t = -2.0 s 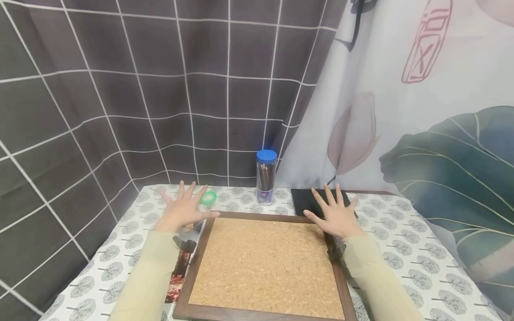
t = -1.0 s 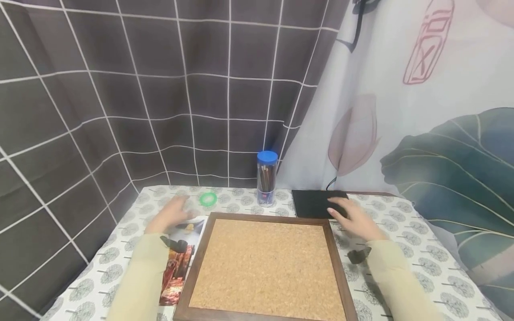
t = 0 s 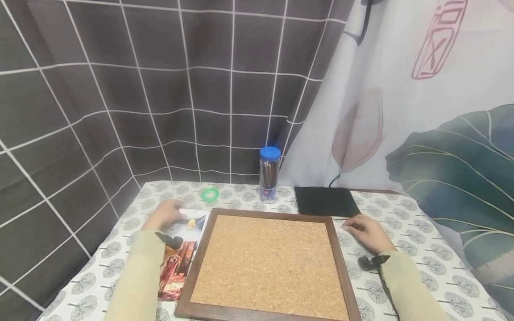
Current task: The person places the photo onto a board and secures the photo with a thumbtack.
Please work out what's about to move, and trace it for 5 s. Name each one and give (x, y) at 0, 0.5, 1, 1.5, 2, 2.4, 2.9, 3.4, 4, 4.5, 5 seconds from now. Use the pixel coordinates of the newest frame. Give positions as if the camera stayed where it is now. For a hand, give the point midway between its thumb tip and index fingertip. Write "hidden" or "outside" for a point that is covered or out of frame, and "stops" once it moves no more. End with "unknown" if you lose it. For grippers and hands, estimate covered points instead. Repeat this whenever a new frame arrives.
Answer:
white photo of a yellow figure: (187, 224) (188, 218) (187, 201) (217, 201) (239, 227) (241, 237) (239, 241) stops
small thumbtack: hidden hidden hidden hidden hidden hidden (347, 218) (342, 217) (274, 204) (241, 220) (241, 221)
left hand: (188, 216) (183, 200) (177, 181) (203, 185) (230, 207) (233, 218) (235, 223) stops
right hand: (348, 228) (346, 228) (348, 224) (348, 224) (348, 225) (351, 221) (353, 219) (348, 217) (278, 206) (243, 224) (244, 225)

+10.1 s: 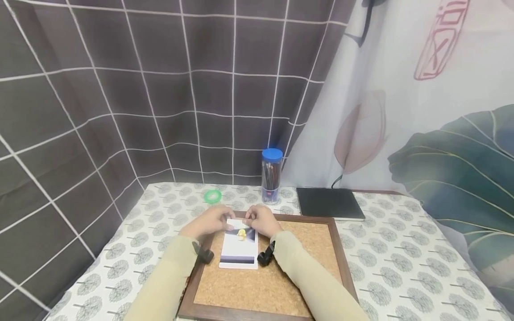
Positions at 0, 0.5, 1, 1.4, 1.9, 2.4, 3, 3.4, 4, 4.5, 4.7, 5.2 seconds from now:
autumn dog photo: hidden (178, 269) (178, 269) (178, 269) (178, 269) (178, 269) (176, 267) (175, 266) (174, 258) (196, 246) (199, 245) (214, 241)
left hand: (237, 225) (227, 216) (184, 223) (182, 236) (182, 239) (183, 243) (181, 244) (181, 244) (177, 237) (184, 227) (187, 225) (201, 219)
right hand: (248, 222) (284, 204) (354, 211) (362, 221) (363, 227) stops

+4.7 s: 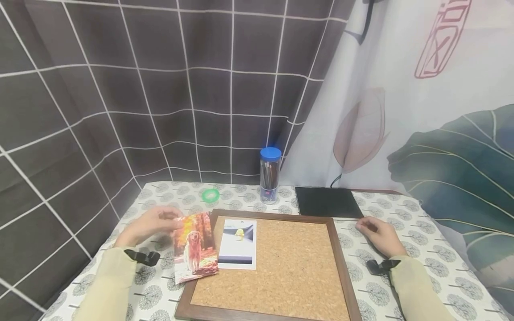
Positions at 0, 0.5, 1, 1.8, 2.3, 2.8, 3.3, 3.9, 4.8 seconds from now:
autumn dog photo: (195, 246) (209, 242) (269, 241) (282, 243) stops
small thumbtack: hidden hidden hidden hidden hidden (355, 225) (349, 221) (289, 216) (284, 224)
left hand: (184, 226) (198, 219) (261, 216) (275, 224) (275, 224) (274, 224) (277, 229) stops
right hand: (362, 225) (361, 225) (361, 225) (360, 226) (360, 228) (361, 224) (353, 221) (294, 216) (288, 228)

